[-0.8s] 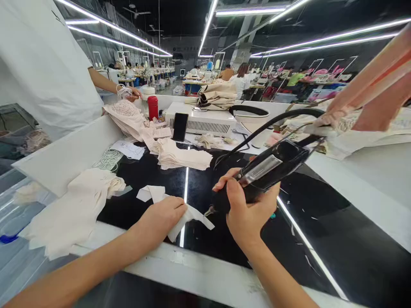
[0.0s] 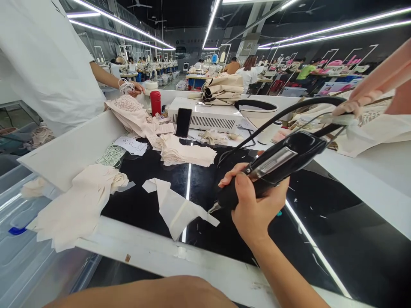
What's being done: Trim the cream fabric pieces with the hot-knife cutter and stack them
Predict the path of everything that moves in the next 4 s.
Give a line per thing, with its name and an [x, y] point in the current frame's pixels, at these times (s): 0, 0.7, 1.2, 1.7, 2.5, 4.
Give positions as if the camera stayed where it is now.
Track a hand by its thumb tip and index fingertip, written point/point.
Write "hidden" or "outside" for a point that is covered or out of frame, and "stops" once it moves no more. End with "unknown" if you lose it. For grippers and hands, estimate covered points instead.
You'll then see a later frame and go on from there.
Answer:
black hot-knife cutter: [270, 167] [272, 171] [262, 173] [272, 172] [254, 164] [258, 165]
cream fabric piece: [177, 209] [178, 204] [172, 200] [177, 203] stops
right hand: [234, 171]/[254, 170] [232, 175]/[254, 172] [230, 176]/[255, 171] [232, 176]/[255, 171] [224, 166]/[242, 167] [221, 168]/[245, 162]

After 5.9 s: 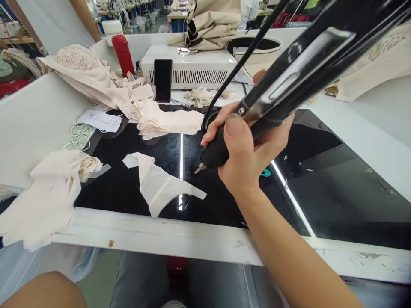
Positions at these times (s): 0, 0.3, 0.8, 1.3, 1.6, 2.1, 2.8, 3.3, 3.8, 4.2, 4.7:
black hot-knife cutter: [299, 77] [288, 77] [276, 99] [356, 130] [343, 147] [333, 155] [310, 149] [306, 158] [316, 163] stops
right hand: [225, 106]/[249, 92] [218, 115]/[246, 102] [215, 124]/[238, 109] [264, 159]/[288, 111] [259, 176]/[281, 125] [252, 179]/[275, 131] [235, 172]/[261, 130] [237, 175]/[262, 135] [237, 183]/[263, 141] [239, 184]/[263, 141] [240, 185]/[266, 139]

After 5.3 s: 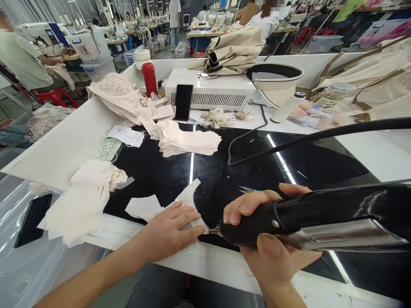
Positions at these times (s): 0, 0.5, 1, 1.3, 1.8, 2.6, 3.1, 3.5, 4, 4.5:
black hot-knife cutter: [324, 222] [312, 202] [313, 200] [305, 193] [304, 205] [312, 214] [310, 213] [308, 206] [285, 196] [269, 189]
cream fabric piece: [177, 205] [177, 206] [176, 205] [177, 206] [179, 216] [185, 228] [189, 226] [190, 223] [190, 223] [189, 219]
left hand: [198, 234]/[205, 229] [197, 233]/[207, 228] [197, 233]/[205, 228] [197, 234]/[205, 227] [197, 241]/[204, 230] [188, 221]/[193, 214] [188, 245]/[198, 225] [189, 244]/[200, 225] [187, 245]/[199, 224] [185, 240]/[198, 223]
right hand: [257, 231]/[283, 187] [251, 208]/[277, 174] [248, 201]/[278, 173] [242, 196]/[270, 168] [238, 208]/[265, 177] [244, 216]/[272, 183] [241, 215]/[270, 184] [244, 206]/[274, 177] [231, 197]/[258, 173] [215, 190]/[244, 177]

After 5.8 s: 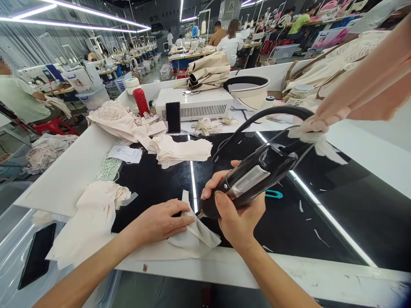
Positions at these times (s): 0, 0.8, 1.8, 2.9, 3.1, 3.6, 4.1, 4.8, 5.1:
black hot-knife cutter: [247, 178] [232, 170] [234, 158] [298, 155] stops
cream fabric piece: [190, 235] [192, 233] [188, 232] [187, 231] [187, 232] [181, 246] [212, 241] [221, 266] [217, 272]
teal thread snips: [272, 194] [272, 194] [272, 194] [261, 198] [279, 206] [325, 222] [288, 254] [248, 262] [236, 266]
left hand: [186, 226]/[193, 220] [186, 225]/[195, 219] [184, 221]/[193, 215] [200, 220]/[194, 223] [197, 219]/[192, 220] [199, 223]/[189, 228] [225, 246]/[223, 246] [226, 264]/[228, 267] [222, 270]/[224, 278]
right hand: [209, 187]/[232, 168] [202, 177]/[219, 167] [201, 172]/[221, 162] [268, 205]/[266, 205] [287, 211]/[293, 218] [341, 242]/[312, 225] [283, 259]/[263, 250] [256, 272]/[234, 251] [248, 275]/[224, 255]

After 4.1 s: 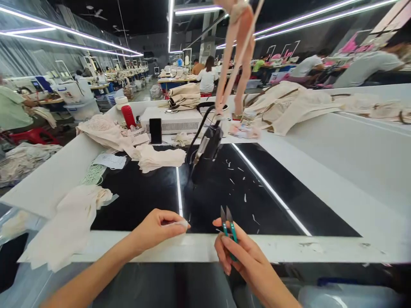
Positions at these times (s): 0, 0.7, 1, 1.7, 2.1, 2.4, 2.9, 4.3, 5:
cream fabric piece: [179, 227] [184, 246] [181, 251] [179, 255] [178, 257] [178, 258] [178, 257] [179, 259] [167, 240]
teal thread snips: [229, 228] [206, 242] [197, 245] [196, 248] [194, 248] [193, 247] [194, 246] [192, 248] [220, 207]
left hand: [187, 228]/[188, 231] [188, 242]/[190, 247] [185, 248]/[187, 256] [183, 249]/[183, 259] [182, 249]/[183, 260] [184, 250]/[180, 262] [182, 250]/[172, 258] [185, 253]/[169, 259] [186, 218]/[188, 224]
right hand: [223, 229]/[215, 229] [210, 247]/[198, 237] [203, 249]/[190, 240] [202, 250]/[189, 244] [200, 249]/[187, 246] [199, 249]/[188, 248] [199, 248]/[190, 250] [198, 249]/[187, 250] [225, 213]/[222, 202]

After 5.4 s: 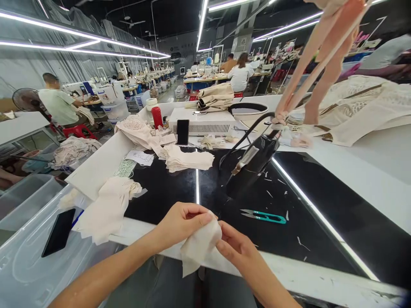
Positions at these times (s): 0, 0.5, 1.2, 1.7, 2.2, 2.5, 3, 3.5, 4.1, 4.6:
cream fabric piece: [201, 242] [199, 238] [192, 225] [194, 217] [192, 216] [188, 215] [187, 218] [187, 219] [189, 220] [196, 228]
left hand: [216, 214]/[216, 223] [193, 223]/[190, 228] [180, 226]/[179, 226] [175, 224]/[177, 223] [184, 202]/[180, 215] [185, 199]/[178, 212] [181, 197]/[173, 216] [184, 201]/[180, 214] [184, 202]/[184, 209] unknown
right hand: [215, 237]/[203, 227] [197, 212]/[199, 224] [181, 213]/[183, 218] [187, 201]/[189, 212] [185, 209]/[183, 211] [184, 225]/[183, 220] [186, 231]/[183, 223] [184, 229]/[179, 223] [193, 213]/[193, 219] [206, 227]/[206, 230]

